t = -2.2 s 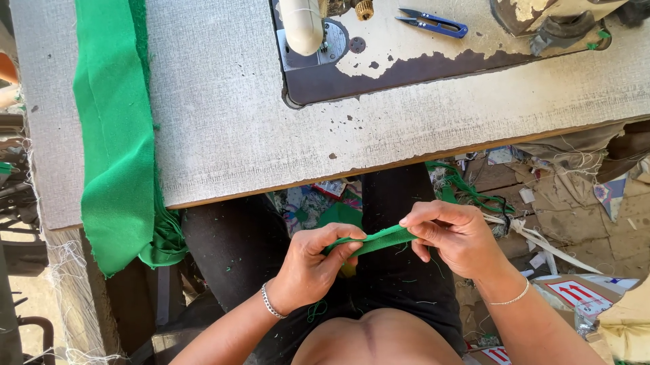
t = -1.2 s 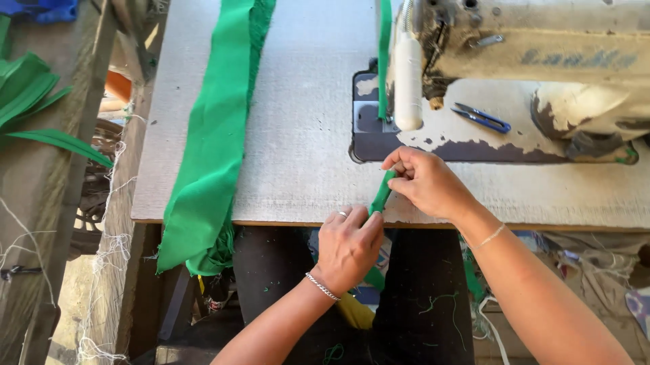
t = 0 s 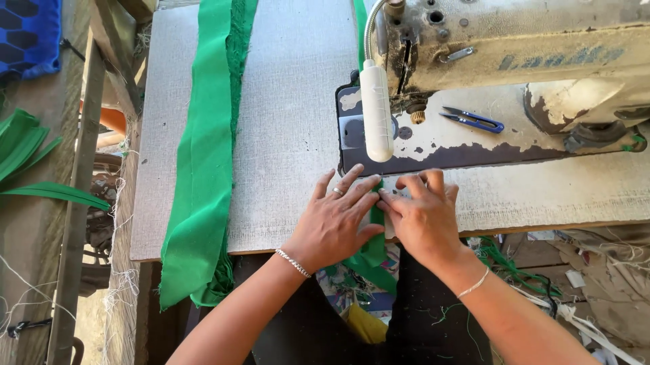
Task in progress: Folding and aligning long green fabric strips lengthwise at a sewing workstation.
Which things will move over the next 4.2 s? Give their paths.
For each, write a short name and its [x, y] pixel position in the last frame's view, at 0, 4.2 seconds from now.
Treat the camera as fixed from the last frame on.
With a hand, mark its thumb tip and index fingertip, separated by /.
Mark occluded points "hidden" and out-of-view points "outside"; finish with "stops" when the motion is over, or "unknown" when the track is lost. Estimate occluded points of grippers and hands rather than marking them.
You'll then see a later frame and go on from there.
narrow folded green fabric strip: [377, 218] [384, 245]
left hand: [386, 227]/[376, 196] [397, 356]/[390, 351]
right hand: [381, 201]/[384, 196] [399, 341]/[396, 338]

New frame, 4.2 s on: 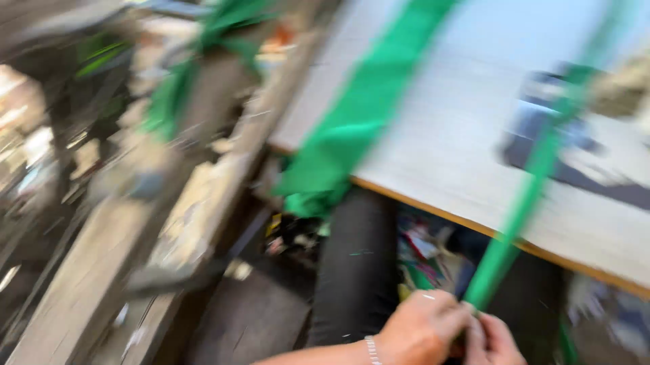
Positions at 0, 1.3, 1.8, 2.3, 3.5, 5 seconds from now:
narrow folded green fabric strip: [513, 228] [543, 205] [564, 160] [542, 198] [531, 211] [568, 170]
left hand: [471, 326]/[464, 318] [498, 263]/[535, 268] [509, 227]/[510, 227] [533, 167]/[538, 158] [533, 187]/[543, 169] [496, 233]/[550, 205]
right hand: [471, 318]/[465, 314] [492, 299]/[485, 296] [498, 294]/[503, 299] [501, 299]/[500, 298] [499, 301]/[501, 308] [505, 301]/[511, 310]

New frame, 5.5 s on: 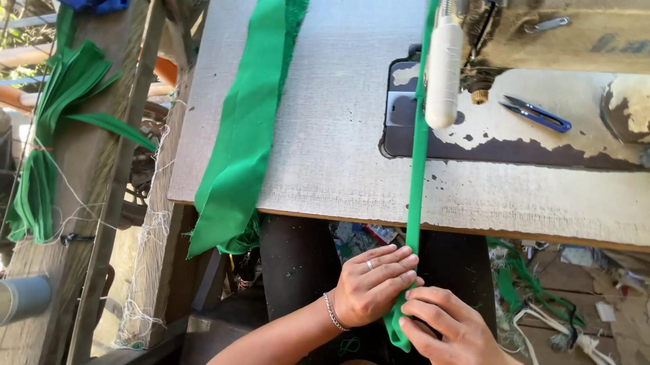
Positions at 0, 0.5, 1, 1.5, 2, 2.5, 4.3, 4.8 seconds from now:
narrow folded green fabric strip: [415, 198] [418, 201] [417, 190] [419, 203] [413, 218] [411, 199] [419, 157] [414, 156]
left hand: [420, 284]/[417, 274] [416, 278]/[414, 275] [409, 245]/[428, 224] [410, 291]/[427, 252] [421, 194]/[421, 170] [422, 178]/[422, 152] unknown
right hand: [396, 332]/[401, 325] [399, 329]/[398, 323] [407, 325]/[398, 317] [405, 329]/[401, 324] [393, 315]/[398, 320] [387, 297]/[393, 293] [425, 205]/[414, 197] [416, 135]/[411, 142]

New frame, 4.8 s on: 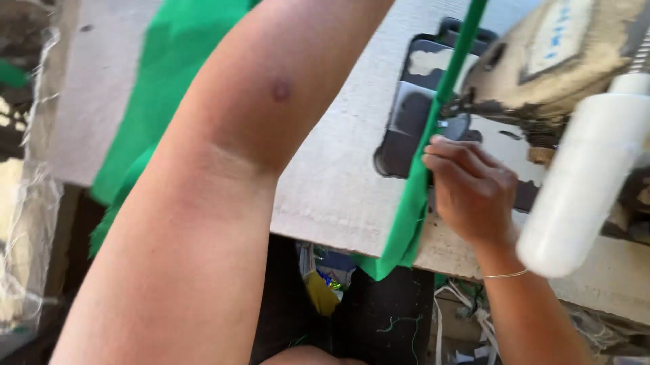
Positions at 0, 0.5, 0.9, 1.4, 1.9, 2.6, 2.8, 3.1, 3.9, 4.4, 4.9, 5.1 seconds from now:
narrow folded green fabric strip: [418, 182] [414, 185] [413, 203] [400, 216] [388, 254] [374, 245] [378, 236] [375, 222] [362, 217] [380, 259] [389, 257] [382, 253]
right hand: [429, 157]/[419, 163] [433, 195]/[427, 189] [363, 279]/[369, 267] [358, 296]/[378, 275] [360, 327]/[354, 309] [366, 324]/[346, 325] [368, 343]/[345, 332] [368, 359]/[347, 341] [341, 337]/[334, 325] [356, 362]/outside outside outside

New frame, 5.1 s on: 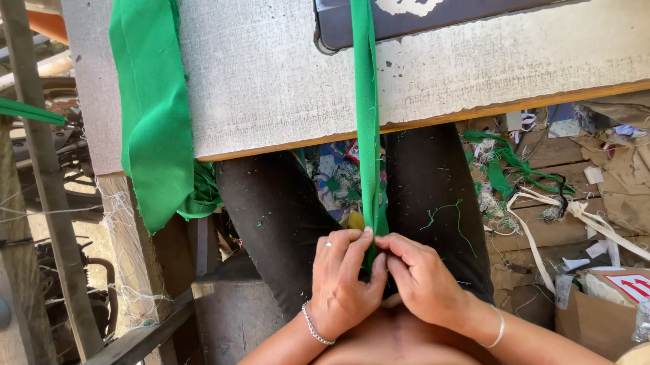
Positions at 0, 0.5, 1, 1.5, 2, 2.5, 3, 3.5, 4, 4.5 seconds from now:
narrow folded green fabric strip: [368, 132] [370, 129] [379, 147] [376, 140] [382, 135] [381, 128] [378, 103] [382, 131] [375, 120] [374, 122]
left hand: [374, 253]/[372, 231] [358, 239]/[368, 239] [372, 170]/[383, 159] [369, 130]/[364, 122] [379, 108]/[383, 104] [370, 49]/[380, 41] [403, 186]/[411, 160] [387, 132]/[386, 115] [386, 193]/[387, 200] [386, 211]/[381, 216]
right hand: [388, 254]/[372, 250] [381, 250]/[370, 240] [396, 261]/[395, 254] [396, 253]/[401, 248] [400, 254]/[397, 249] [405, 260]/[398, 254] [399, 261]/[385, 249] [396, 267]/[384, 258] [388, 265]/[387, 262] [391, 266]/[379, 257]

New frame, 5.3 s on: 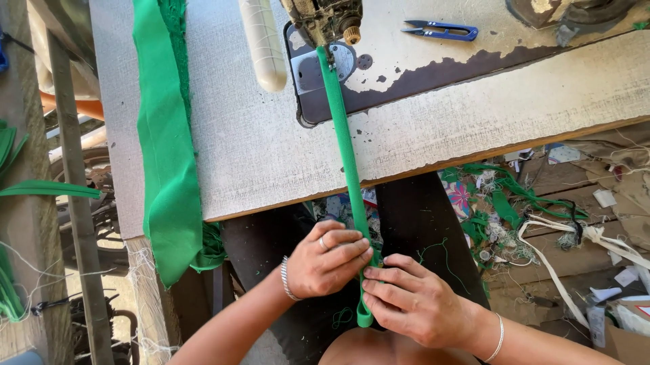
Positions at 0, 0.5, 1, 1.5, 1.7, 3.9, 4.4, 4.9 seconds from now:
narrow folded green fabric strip: [353, 188] [348, 192] [356, 187] [355, 190] [356, 194] [342, 123] [346, 108] [341, 137]
left hand: [354, 260]/[369, 249] [332, 125]/[337, 93] [334, 156]/[351, 127] [360, 149]/[353, 110] [378, 209]/[370, 163] unknown
right hand: [368, 305]/[366, 300] [376, 332]/[364, 313] [379, 315]/[377, 306] [374, 303]/[367, 297] [381, 309]/[368, 300] [357, 199]/[344, 186] [363, 142]/[347, 135] [355, 118]/[346, 113]

